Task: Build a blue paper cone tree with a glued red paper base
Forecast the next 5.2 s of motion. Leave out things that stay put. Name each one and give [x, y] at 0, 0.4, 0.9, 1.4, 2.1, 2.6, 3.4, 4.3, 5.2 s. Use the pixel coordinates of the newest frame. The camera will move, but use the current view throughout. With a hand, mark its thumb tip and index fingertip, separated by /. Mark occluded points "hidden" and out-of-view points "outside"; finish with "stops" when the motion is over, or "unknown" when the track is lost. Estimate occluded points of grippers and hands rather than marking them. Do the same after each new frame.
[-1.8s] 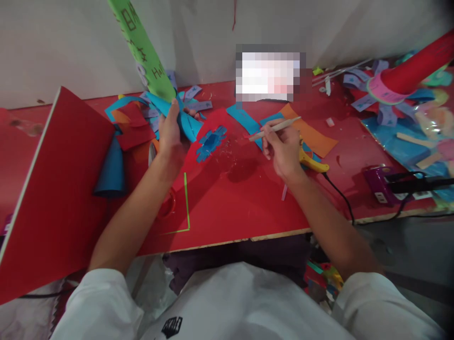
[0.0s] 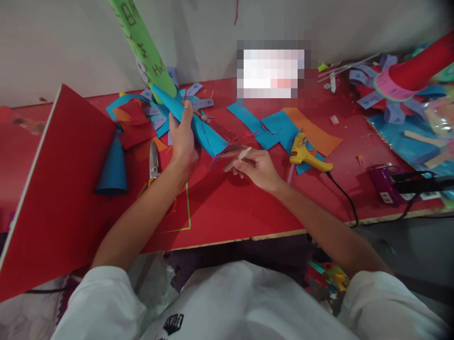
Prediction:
blue paper cone with red flower base: [193, 124] [180, 114] [199, 102] [221, 128] [195, 108] [203, 116] [219, 127] [220, 128] [226, 128]
wooden craft stick: [238, 159] [263, 142] [280, 128] [276, 129] [276, 130] [275, 129] [271, 132] [238, 144] [255, 135]
left hand: [185, 99]/[190, 106] [169, 87]/[170, 98] [223, 105]/[206, 92] [225, 121]/[218, 118] [217, 102]/[207, 108] [223, 113]/[214, 112] [238, 130]/[227, 130] [239, 129]/[228, 130] [242, 141]/[233, 129]
right hand: [231, 162]/[230, 172] [257, 137]/[255, 150] [275, 118]/[272, 132] [275, 120]/[267, 133] [273, 121]/[266, 135] [272, 121]/[266, 135] [267, 126]/[263, 137] [228, 146]/[234, 155] [244, 135]/[243, 144]

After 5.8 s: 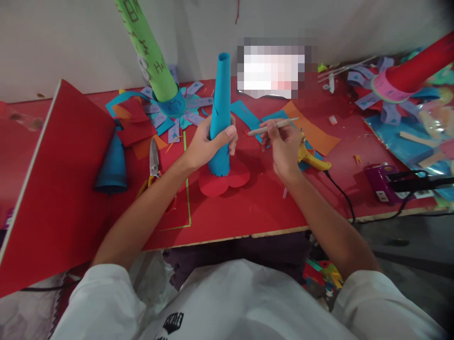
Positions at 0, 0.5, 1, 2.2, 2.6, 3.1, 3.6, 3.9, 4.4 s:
blue paper cone with red flower base: [221, 116] [220, 118] [222, 121] [179, 86] [220, 113] [220, 113] [220, 115] [222, 88] [218, 113]
wooden craft stick: [273, 127] [274, 128] [243, 152] [282, 123] [260, 137] [235, 153] [261, 136] [275, 127] [274, 127]
left hand: [236, 128]/[233, 131] [237, 123]/[231, 108] [237, 127]/[230, 115] [225, 113]/[207, 97] [239, 122]/[231, 121] [237, 120]/[229, 122] [231, 146]/[225, 133] [237, 134]/[224, 122] [238, 119]/[224, 107]
right hand: [272, 120]/[263, 128] [270, 122]/[265, 136] [232, 154]/[237, 162] [280, 119]/[266, 131] [252, 136]/[254, 140] [224, 154]/[230, 161] [251, 135]/[251, 141] [271, 122]/[265, 132] [269, 123]/[264, 133]

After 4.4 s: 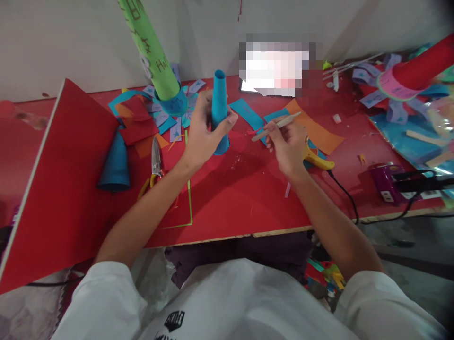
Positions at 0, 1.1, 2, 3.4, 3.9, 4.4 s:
blue paper cone with red flower base: [220, 111] [218, 117] [219, 124] [213, 106] [209, 110] [209, 110]
wooden craft stick: [277, 126] [243, 141] [247, 144] stops
left hand: [240, 117]/[226, 105] [239, 115]/[227, 120] [249, 131]/[237, 128] [239, 116]/[223, 110] [165, 110]/[180, 111] [128, 111]/[134, 119]
right hand: [271, 122]/[266, 131] [234, 142]/[236, 150] [235, 145]/[241, 154] [275, 122]/[285, 138] unknown

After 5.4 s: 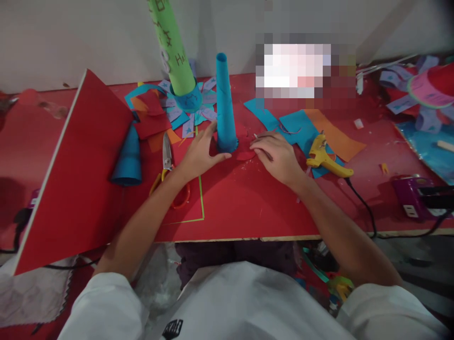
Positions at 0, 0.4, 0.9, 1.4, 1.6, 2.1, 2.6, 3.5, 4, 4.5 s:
blue paper cone with red flower base: [225, 106] [238, 101] [232, 73] [230, 82] stops
red paper sheet with curved cutout: [152, 124] [152, 124] [152, 124] [157, 122] [152, 121] [186, 111] [230, 144] [242, 138] [240, 139] [245, 136]
left hand: [232, 154]/[222, 121] [241, 135]/[234, 113] [233, 119]/[229, 92] [162, 131]/[162, 114] [153, 128]/[151, 123] [185, 126]/[185, 122] [224, 152]/[209, 156] [223, 157]/[223, 132] [224, 155]/[208, 155] [226, 161]/[222, 135]
right hand: [257, 149]/[248, 152] [259, 146]/[250, 150] [257, 148]/[248, 151] [257, 149]/[247, 151] [258, 149]/[248, 151] [258, 147]/[252, 135] [246, 156]/[253, 158] [259, 145]/[254, 134] [259, 143]/[264, 150] [268, 137]/[271, 143]

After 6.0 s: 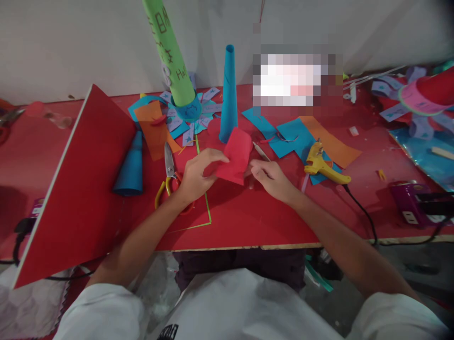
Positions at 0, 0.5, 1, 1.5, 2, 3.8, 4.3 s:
red paper sheet with curved cutout: [236, 156] [253, 145] [240, 151] [235, 151] [235, 149] [164, 122] hidden
left hand: [224, 167]/[227, 166] [236, 174]/[235, 175] [244, 190]/[240, 186] [234, 167]/[223, 179] [232, 166]/[217, 177] [193, 140]/[191, 157] unknown
right hand: [249, 167]/[242, 177] [253, 156]/[258, 160] [246, 165]/[251, 168] [239, 171]/[251, 179] [242, 167]/[249, 174] [247, 162]/[244, 167] [165, 199]/[166, 181]

